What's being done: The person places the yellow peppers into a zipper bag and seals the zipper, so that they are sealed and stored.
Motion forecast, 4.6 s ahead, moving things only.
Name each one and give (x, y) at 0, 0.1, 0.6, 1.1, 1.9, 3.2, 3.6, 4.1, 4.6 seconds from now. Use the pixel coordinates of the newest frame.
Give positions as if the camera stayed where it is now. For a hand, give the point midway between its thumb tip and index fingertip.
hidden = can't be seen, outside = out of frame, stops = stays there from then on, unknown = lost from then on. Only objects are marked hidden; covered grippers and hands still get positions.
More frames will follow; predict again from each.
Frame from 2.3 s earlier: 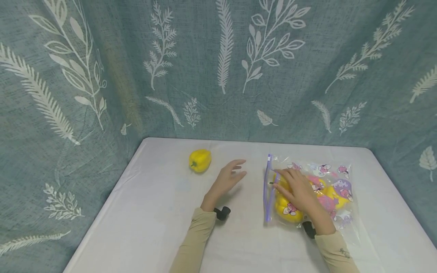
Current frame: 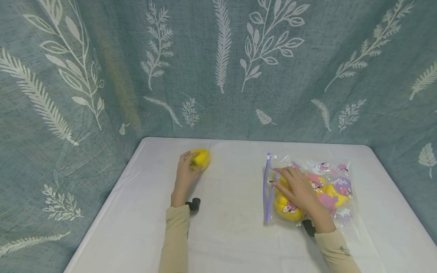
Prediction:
yellow bell pepper: (201, 159) (201, 159) (201, 159) (208, 160) (227, 166) (250, 178) (254, 181) (257, 183) (261, 185)
left hand: (193, 159) (192, 159) (193, 159) (199, 160) (218, 165) (238, 178) (241, 181) (244, 183) (248, 185)

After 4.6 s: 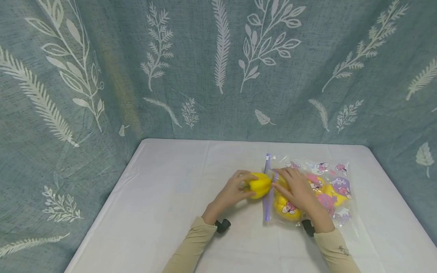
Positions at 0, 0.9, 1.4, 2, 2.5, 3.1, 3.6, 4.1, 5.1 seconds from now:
yellow bell pepper: (259, 185) (263, 188) (265, 190) (268, 192) (273, 194) (278, 197) (279, 199) (281, 200) (285, 202)
left hand: (247, 185) (253, 188) (253, 189) (256, 192) (258, 193) (260, 194) (260, 192) (262, 193) (264, 195)

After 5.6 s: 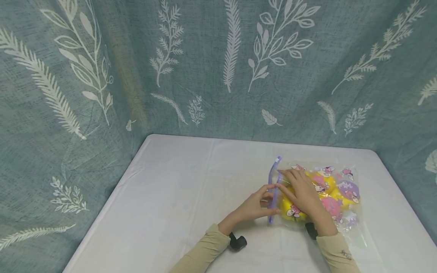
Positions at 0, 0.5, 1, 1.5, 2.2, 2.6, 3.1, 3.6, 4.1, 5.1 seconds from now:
left hand: (268, 196) (268, 196) (267, 197) (264, 204) (264, 205) (263, 207) (264, 205) (264, 202) (265, 203) (267, 207)
right hand: (267, 176) (267, 176) (268, 176) (267, 175) (273, 171) (274, 168) (273, 161) (270, 158) (268, 157) (269, 153)

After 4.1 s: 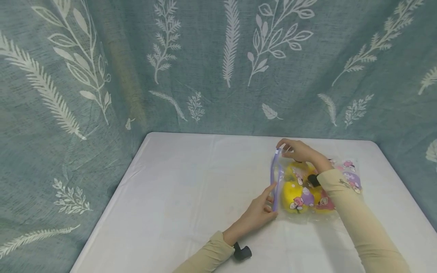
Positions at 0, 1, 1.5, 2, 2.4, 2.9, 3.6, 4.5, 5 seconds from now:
left hand: (267, 197) (269, 201) (270, 203) (269, 200) (265, 186) (260, 172) (262, 161) (265, 152) (267, 150)

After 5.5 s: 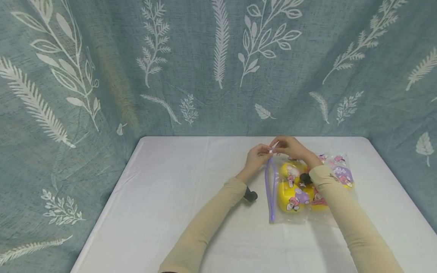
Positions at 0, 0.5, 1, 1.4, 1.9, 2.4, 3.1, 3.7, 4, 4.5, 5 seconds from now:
left hand: (261, 151) (261, 153) (262, 156) (262, 159) (263, 162) (264, 166) (265, 171) (265, 176) (265, 178) (267, 181) (267, 184)

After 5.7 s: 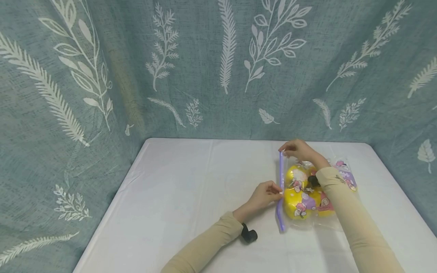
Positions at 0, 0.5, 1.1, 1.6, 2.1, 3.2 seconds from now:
left hand: (271, 193) (272, 198) (272, 206) (273, 213) (273, 221) (271, 215)

